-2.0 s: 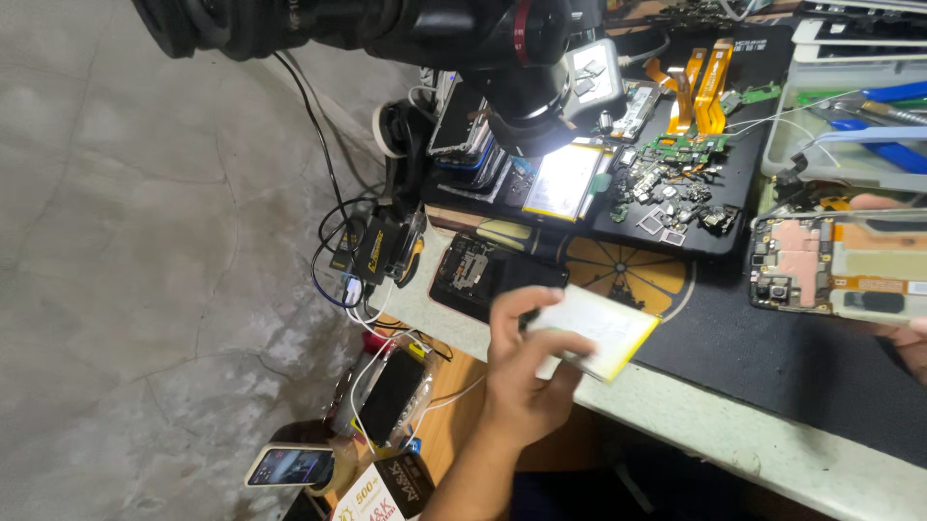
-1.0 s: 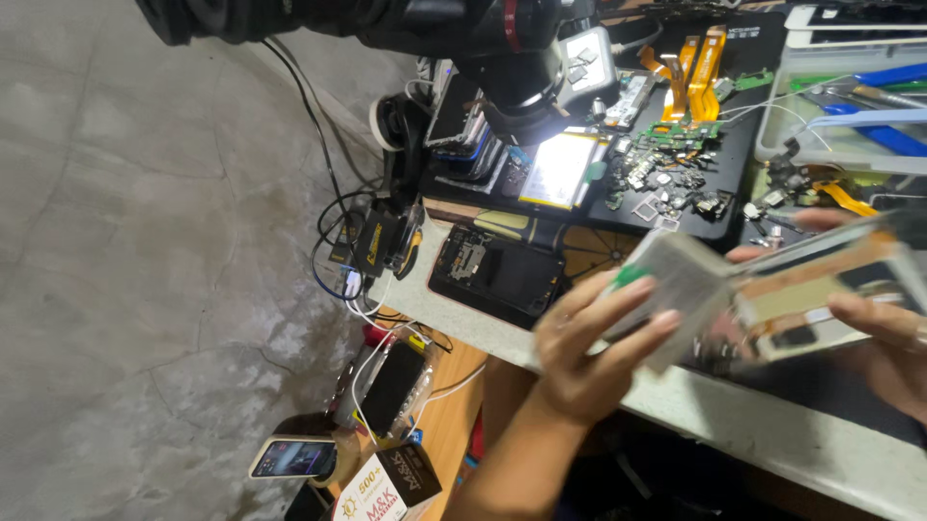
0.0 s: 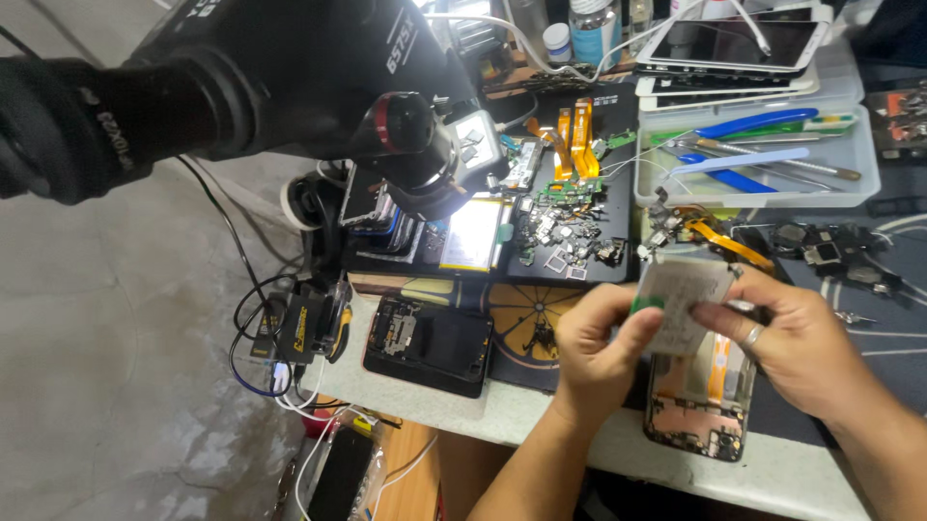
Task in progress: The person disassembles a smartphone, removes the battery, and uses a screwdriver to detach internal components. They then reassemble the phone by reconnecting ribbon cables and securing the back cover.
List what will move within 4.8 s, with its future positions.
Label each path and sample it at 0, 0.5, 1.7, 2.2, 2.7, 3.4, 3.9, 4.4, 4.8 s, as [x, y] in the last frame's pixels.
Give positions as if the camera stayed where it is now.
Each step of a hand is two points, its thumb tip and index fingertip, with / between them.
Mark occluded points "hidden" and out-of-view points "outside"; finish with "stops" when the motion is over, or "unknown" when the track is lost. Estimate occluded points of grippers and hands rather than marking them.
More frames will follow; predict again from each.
silver phone battery with green tab: [681, 304] [683, 318] [460, 234] [471, 236] stops
opened smartphone with orange ribbon cable: [704, 365] [704, 376] [700, 344] [704, 341] [772, 264] [689, 292] [694, 267] [714, 291] [714, 282]
left hand: [652, 311]/[649, 303] [655, 321]/[650, 329] [444, 254]/[430, 231] [457, 250]/[433, 226] [690, 308]/[648, 218] [592, 258]/[584, 234] [677, 291]/[628, 217] [671, 292]/[658, 226] [667, 288]/[654, 234]
right hand: [707, 319]/[694, 306] [702, 332]/[688, 316] [734, 286]/[710, 264] [738, 288]/[714, 257] [812, 265]/outside [732, 303]/[718, 272] [720, 305]/[745, 287] [743, 282]/[721, 252] [743, 289]/[733, 252]

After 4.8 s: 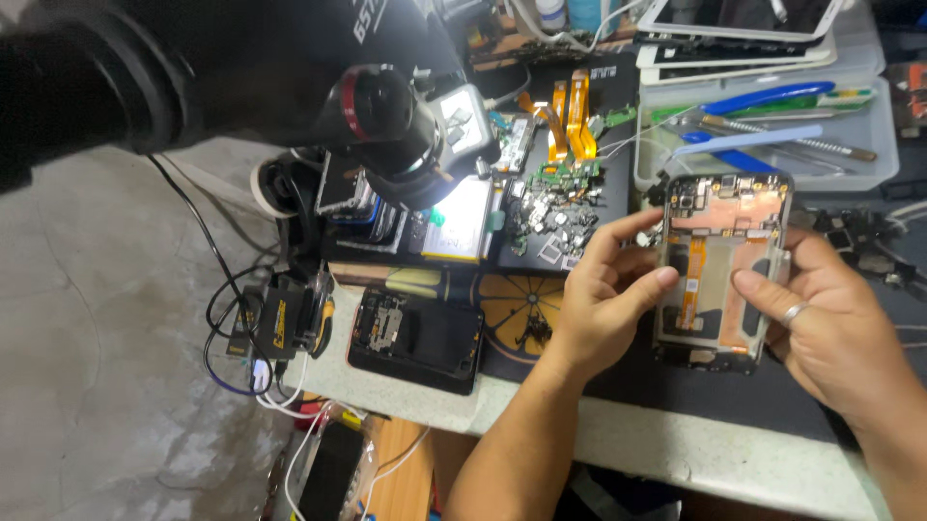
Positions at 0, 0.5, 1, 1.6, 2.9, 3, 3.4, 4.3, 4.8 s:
opened smartphone with orange ribbon cable: [720, 272] [738, 291] [729, 299] [707, 305] [785, 274] [779, 278] [730, 300] [780, 264] [736, 286]
left hand: [671, 279]/[658, 219] [697, 272]/[675, 271] [685, 290]/[663, 308] [702, 334]/[681, 345] [715, 311]/[687, 313] [717, 311]/[691, 288] [699, 295]/[695, 281] [717, 307]/[684, 279] [681, 287]/[670, 266]
right hand: [751, 278]/[740, 238] [731, 287]/[768, 241] [723, 296]/[744, 256] [706, 302]/[713, 268] [785, 261]/[816, 228] [772, 262]/[801, 238] [735, 290]/[755, 254] [740, 307]/[805, 214] [703, 331]/[767, 233]

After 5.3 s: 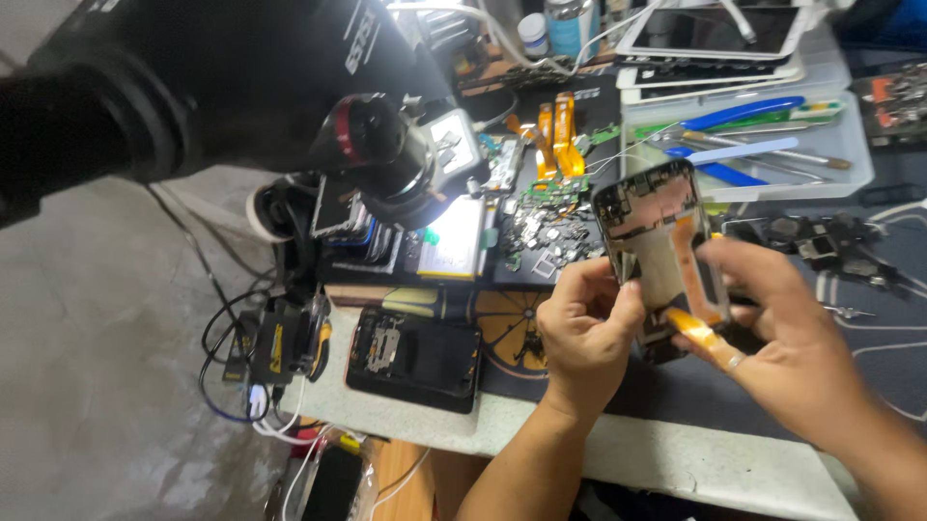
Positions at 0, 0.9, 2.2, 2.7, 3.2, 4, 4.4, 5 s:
opened smartphone with orange ribbon cable: [663, 260] [677, 240] [703, 218] [857, 143] [830, 179] [783, 242] [687, 316] [697, 318]
thin metal pry tool: [759, 161] [759, 161] [759, 161] [759, 161] [759, 161] [759, 161] [759, 161] [739, 119]
left hand: [637, 285]/[626, 269] [674, 316]/[654, 250] [711, 329]/[678, 252] [700, 314]/[679, 257] [678, 274]/[681, 265] [722, 122]/[726, 114] [727, 138]/[728, 142] [730, 123]/[729, 125]
right hand: [686, 348]/[711, 257] [706, 348]/[712, 301] [800, 265]/[731, 267] [889, 225]/[813, 206] outside outside/[804, 264] [830, 346]/[739, 341] [841, 351]/[763, 350]

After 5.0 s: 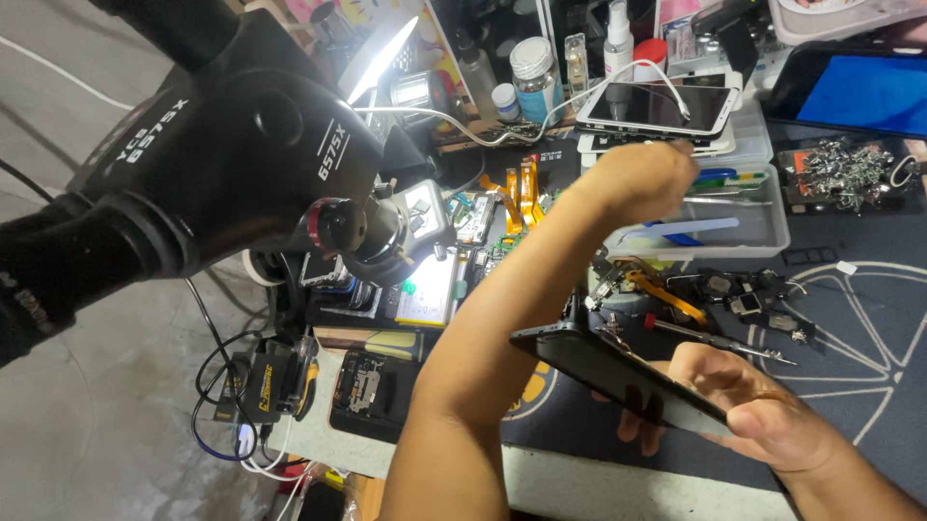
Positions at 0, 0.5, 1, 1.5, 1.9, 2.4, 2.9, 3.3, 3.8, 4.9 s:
opened smartphone with orange ribbon cable: [626, 376] [606, 400] [580, 400] [565, 417] [569, 411] [585, 399] [587, 400] [587, 398] [596, 408] [592, 414]
thin metal pry tool: [665, 196] [620, 160] [416, 387] [480, 447] [490, 441] [495, 425] [500, 429] [501, 436] [525, 470] [530, 454]
left hand: [674, 184]/[674, 185] [621, 186]/[619, 118] [474, 388]/[462, 369] [509, 445]/[484, 428] [517, 437]/[492, 421] [528, 425]/[505, 415] [530, 431]/[507, 420] [536, 442]/[509, 431] [564, 458]/[549, 464] [570, 443]/[557, 441]
right hand: [740, 416]/[686, 407] [706, 418]/[660, 409] [648, 419]/[621, 402] [639, 422]/[616, 402] [641, 409]/[623, 394] [668, 400]/[651, 388] [670, 400]/[652, 384] [678, 391]/[654, 375] [673, 401]/[654, 388] [663, 412]/[639, 401]

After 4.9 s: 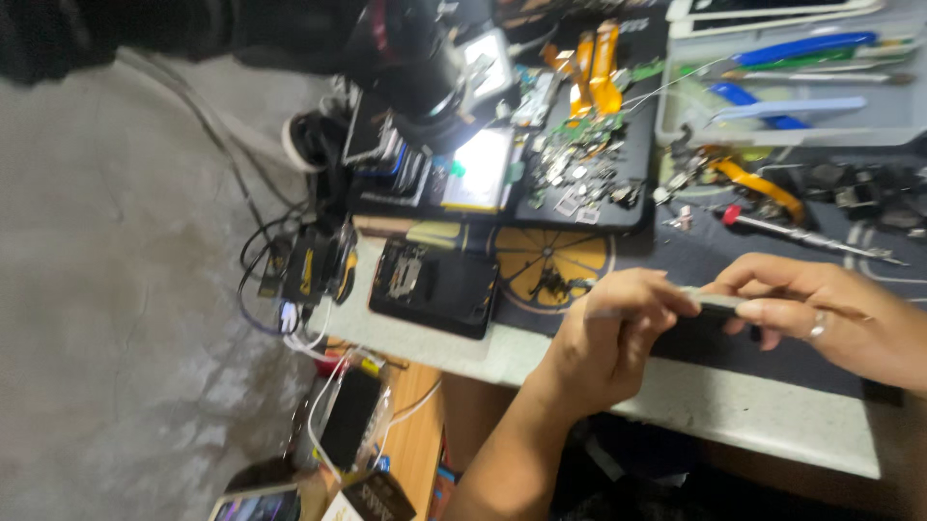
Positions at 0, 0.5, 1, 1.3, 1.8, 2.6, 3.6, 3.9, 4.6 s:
opened smartphone with orange ribbon cable: [674, 298] [687, 280] [691, 275] [692, 274] [687, 278] [682, 289] [677, 299] stops
thin metal pry tool: [626, 310] [639, 297] [667, 253] [665, 255] [664, 265] [655, 295] [636, 338] [619, 328] [619, 335]
left hand: [664, 308]/[652, 302] [677, 292]/[671, 289] [692, 264]/[683, 241] [693, 266]/[684, 242] [693, 275]/[682, 258] [690, 295]/[684, 284] [679, 322]/[668, 317] [670, 315]/[655, 316] [678, 321]/[660, 320]
right hand: [744, 308]/[714, 301] [877, 296]/[883, 281] [739, 332]/[764, 293] [738, 332]/[747, 291] [742, 327]/[759, 293] [723, 285]/[702, 290] [730, 283]/[717, 299] [733, 268]/[724, 304] [739, 267]/[726, 306]

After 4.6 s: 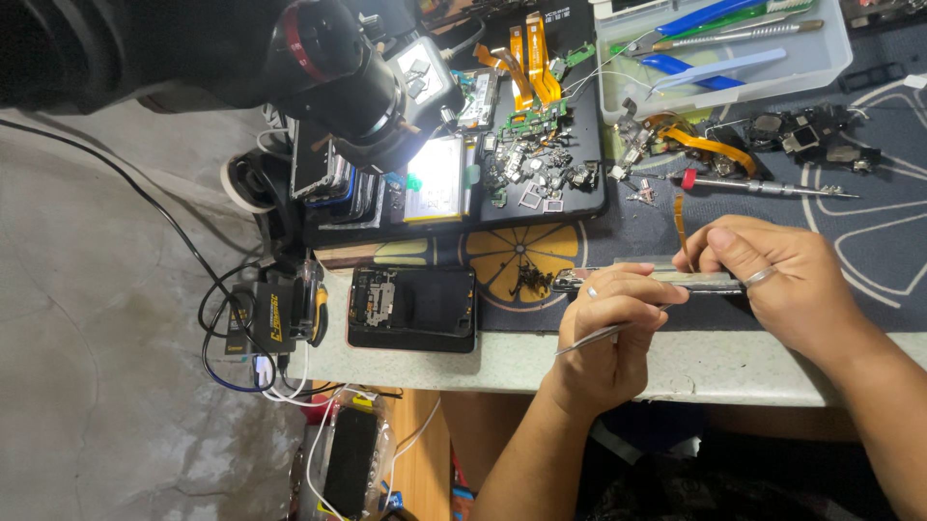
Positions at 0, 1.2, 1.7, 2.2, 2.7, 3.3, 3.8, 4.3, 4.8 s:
thin metal pry tool: [608, 331] [644, 302] [619, 342] [640, 375] [699, 394] [620, 385] [635, 321] [638, 305] [626, 293]
left hand: [665, 306]/[647, 309] [668, 293]/[659, 293] [666, 308]/[652, 312] [680, 340]/[674, 335] [694, 370]/[699, 380] [669, 345]/[658, 347] [668, 309]/[671, 303] [671, 295]/[669, 289] [670, 290]/[666, 287]
right hand: [714, 237]/[708, 278] [715, 236]/[706, 273] [718, 232]/[712, 270] [718, 234]/[717, 275] [717, 234]/[720, 276] [709, 239]/[715, 279] [713, 235]/[710, 277] [712, 247]/[704, 277] [701, 265]/[695, 277]

